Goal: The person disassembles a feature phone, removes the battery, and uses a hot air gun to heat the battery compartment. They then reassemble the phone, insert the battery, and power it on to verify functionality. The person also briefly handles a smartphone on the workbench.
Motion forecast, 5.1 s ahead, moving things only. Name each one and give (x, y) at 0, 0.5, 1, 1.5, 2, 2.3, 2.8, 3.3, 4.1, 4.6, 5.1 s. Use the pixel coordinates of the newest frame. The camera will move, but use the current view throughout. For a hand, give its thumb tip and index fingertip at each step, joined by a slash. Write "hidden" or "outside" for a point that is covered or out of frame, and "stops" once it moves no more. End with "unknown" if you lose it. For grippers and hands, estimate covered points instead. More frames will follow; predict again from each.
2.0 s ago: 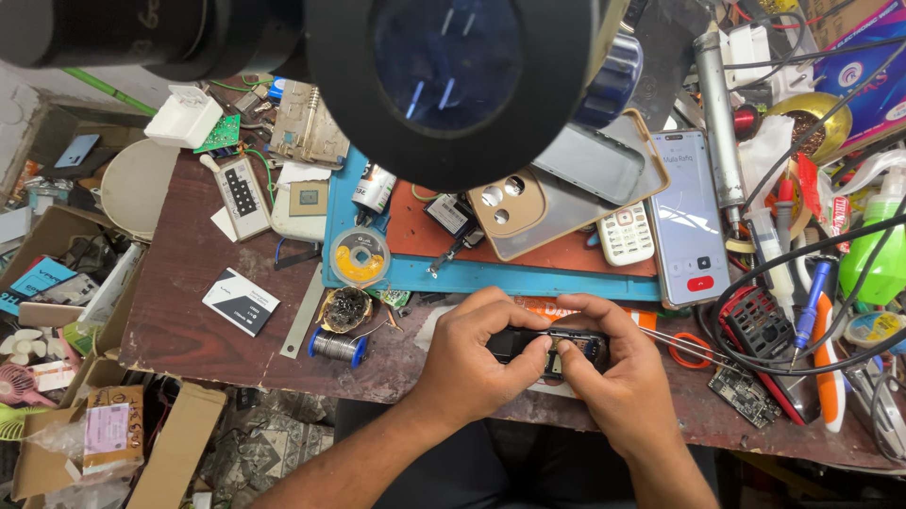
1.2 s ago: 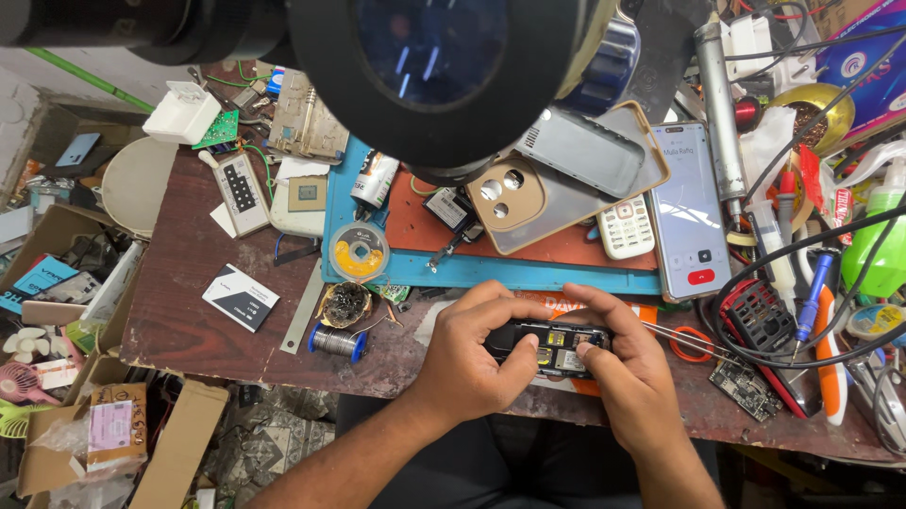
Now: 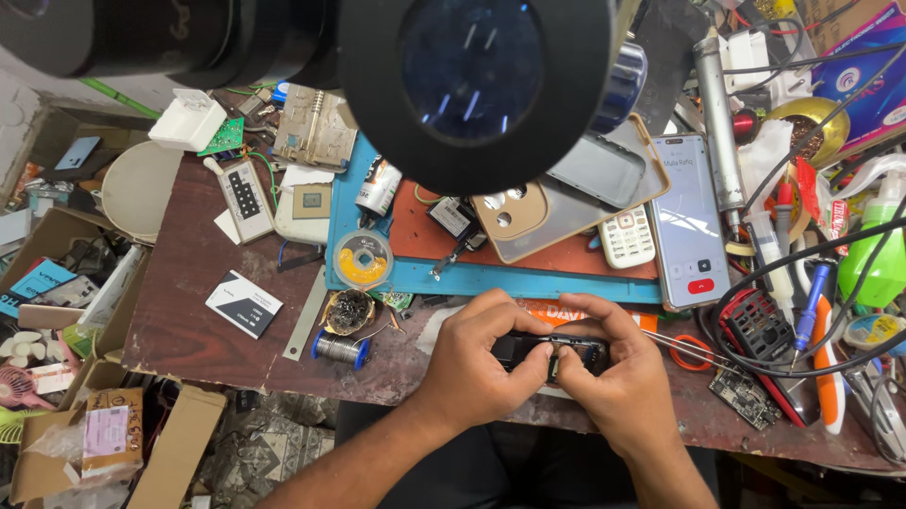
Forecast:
black feature phone: (552, 355) (550, 358) (552, 359) (551, 359) (551, 358) (555, 359) (520, 376) (451, 345) (500, 346) (496, 343) (496, 334)
black and white phone battery: (243, 303) (243, 303) (243, 303) (243, 303) (243, 303) (243, 303) (243, 303) (243, 303) (243, 303) (243, 303) (200, 314)
left hand: (544, 350)/(540, 333) (525, 350)/(537, 333) (535, 352)/(539, 334) (539, 351)/(538, 334) (543, 353)/(538, 333) (511, 327)/(539, 325) (543, 427)/(529, 305) (418, 362)/(477, 324) (487, 338)/(531, 323) (479, 377)/(521, 314) (483, 304)/(532, 309)
right hand: (557, 354)/(562, 300) (570, 361)/(562, 299) (579, 363)/(567, 297) (567, 359)/(568, 294) (561, 358)/(569, 295) (597, 369)/(578, 294) (578, 389)/(576, 317) (548, 386)/(553, 389) (554, 362)/(561, 360) (378, 428)/(359, 406) (235, 318)/(230, 302)

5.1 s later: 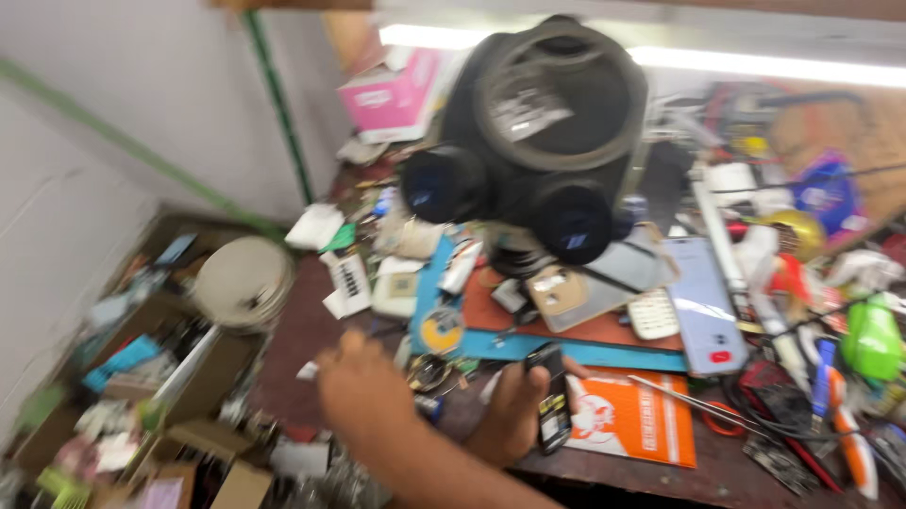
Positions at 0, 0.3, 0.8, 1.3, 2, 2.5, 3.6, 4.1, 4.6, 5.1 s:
black feature phone: (549, 396) (538, 378) (549, 401) (545, 407) (548, 412) (524, 397) (600, 417) (610, 425) (617, 426) (608, 422)
black and white phone battery: (311, 370) (455, 455) (620, 393) (548, 428) (548, 431) (528, 423) (617, 416) (622, 426) (629, 427) (622, 424)
silver electric screwdriver: (712, 233) (712, 233) (712, 233) (712, 233) (712, 233) (712, 233) (718, 227) (702, 223) (768, 237) (750, 406)
left hand: (539, 366)/(578, 377) (526, 369)/(570, 392) (520, 350)/(572, 332) (517, 353)/(574, 346) (531, 362)/(577, 351) (508, 364)/(545, 348) (603, 443)/(612, 419) (593, 442)/(614, 402) (603, 428)/(598, 419) (481, 313)/(475, 314)
right hand: (334, 377)/(330, 364) (477, 485)/(461, 457) (645, 373)/(628, 361) (566, 416)/(558, 387) (556, 420)/(558, 395) (515, 461)/(535, 400) (730, 305)/(724, 301) (704, 267)/(732, 266) (815, 249)/(754, 258) (718, 434)/(704, 387)

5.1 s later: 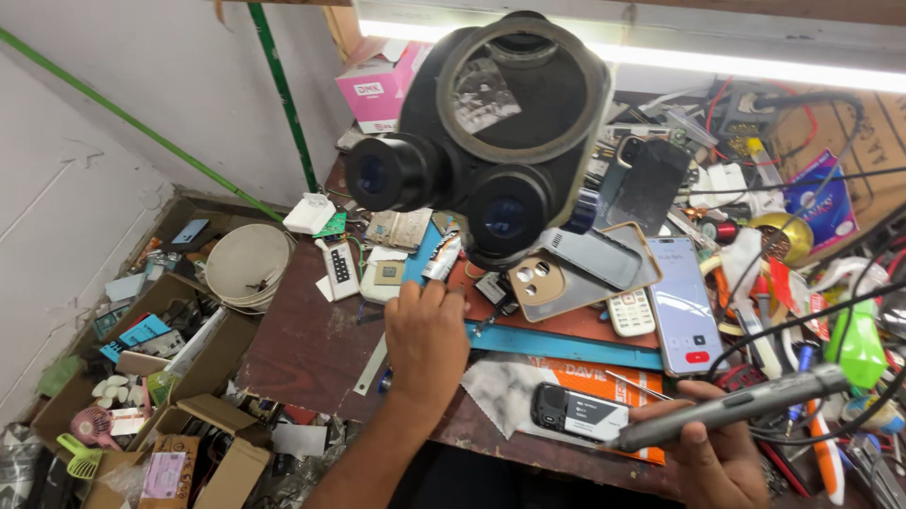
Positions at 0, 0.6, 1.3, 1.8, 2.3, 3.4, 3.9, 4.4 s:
silver electric screwdriver: (729, 409) (770, 435) (737, 449) (715, 454) (718, 455) (779, 493) (760, 487) (735, 481)
left hand: (464, 303)/(459, 305) (548, 411)/(535, 406) (578, 428)/(565, 420) (577, 427)/(563, 419) (576, 429)/(561, 423) (587, 452)/(572, 388) (588, 456)/(573, 389) (592, 467)/(572, 436)
right hand: (693, 434)/(684, 387) (727, 452)/(718, 401) (671, 462)/(689, 415) (665, 469)/(680, 409) (654, 468)/(672, 423) (737, 495)/(748, 458) (721, 491)/(734, 455) (722, 499)/(738, 452)

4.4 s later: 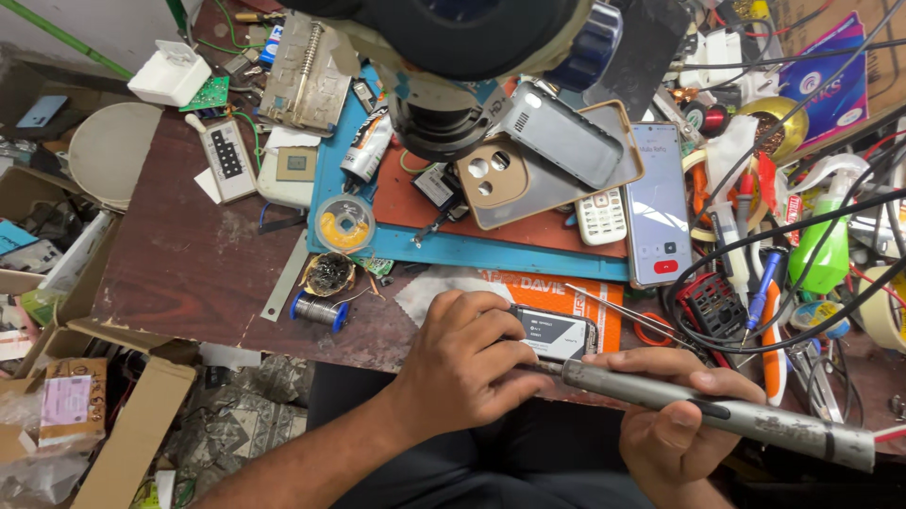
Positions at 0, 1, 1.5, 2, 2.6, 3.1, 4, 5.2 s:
silver electric screwdriver: (712, 411) (676, 395) (753, 421) (739, 410) (725, 401) (725, 400) (703, 391) (729, 426)
left hand: (544, 387)/(525, 357) (538, 374)/(524, 359) (542, 371)/(524, 308) (540, 373)/(524, 308) (539, 371)/(523, 309) (540, 372)/(525, 310) (541, 370)/(525, 308) (474, 321)/(462, 318)
right hand: (683, 420)/(702, 369) (633, 400)/(724, 342) (695, 410)/(836, 386) (687, 403)/(821, 373) (663, 390)/(739, 367) (662, 391)/(737, 365) (636, 369)/(699, 349) (689, 431)/(767, 393)

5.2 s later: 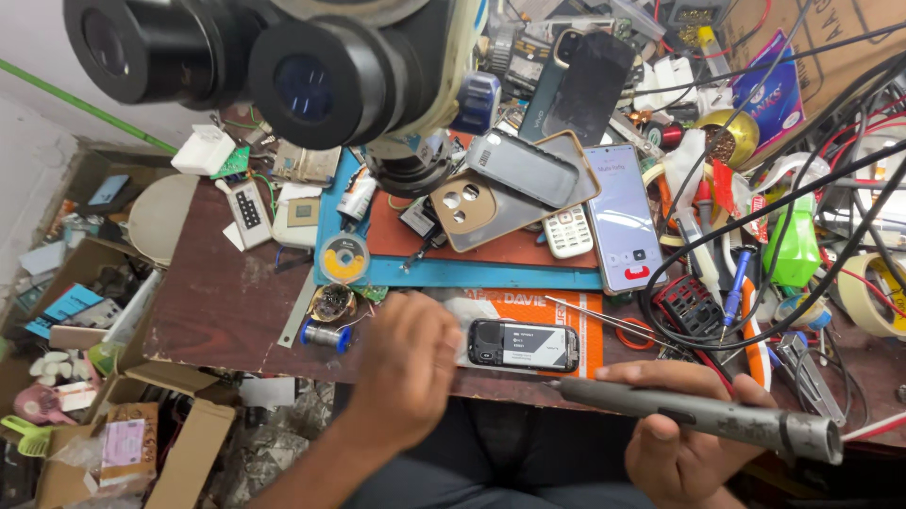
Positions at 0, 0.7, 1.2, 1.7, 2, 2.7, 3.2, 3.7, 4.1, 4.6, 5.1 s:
black feature phone: (522, 346) (522, 346) (522, 346) (517, 344) (517, 341) (505, 340) (506, 339) (510, 337) (526, 339) stops
silver electric screwdriver: (697, 414) (678, 406) (664, 404) (642, 378) (582, 362) (547, 359) (539, 355) (544, 355) (546, 386) (611, 402) (645, 427)
left hand: (456, 334)/(447, 332) (526, 380)/(508, 365) (523, 377)/(507, 366) (515, 410)/(487, 318) (507, 379)/(488, 316) (507, 377)/(491, 318) (510, 379)/(491, 317) (502, 376)/(491, 319) (498, 375)/(490, 321) (500, 364)/(479, 301) (475, 234)/(474, 218)
right hand: (659, 422)/(729, 380) (655, 425)/(729, 381) (640, 420)/(699, 362) (590, 391)/(631, 337) (549, 374)/(593, 308) (516, 367)/(531, 320) (508, 363)/(521, 320) (504, 358)/(529, 325) (505, 378)/(536, 351) (553, 408)/(609, 366) (612, 437)/(670, 398)

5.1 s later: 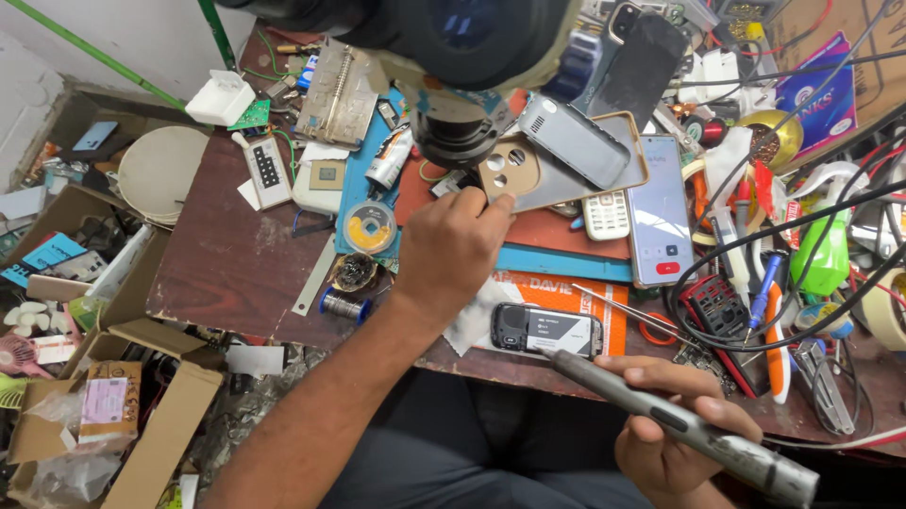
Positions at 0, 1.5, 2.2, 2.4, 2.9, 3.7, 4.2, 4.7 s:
silver electric screwdriver: (677, 423) (682, 366) (651, 364) (646, 364) (655, 365) (670, 365) (700, 374) (684, 369)
left hand: (507, 214)/(508, 198) (466, 262)/(448, 240) (374, 200)/(372, 203) (267, 179)/(278, 152) (361, 207)/(363, 194) (479, 242)/(475, 246) (547, 315)/(522, 301) (551, 321)/(528, 309)
right hand: (641, 430)/(705, 396) (731, 345)/(706, 312) (697, 317)/(624, 335) (710, 344)/(678, 318) (673, 309)/(610, 326) (678, 380)/(695, 340) (704, 383)/(721, 352) (689, 383)/(728, 343)

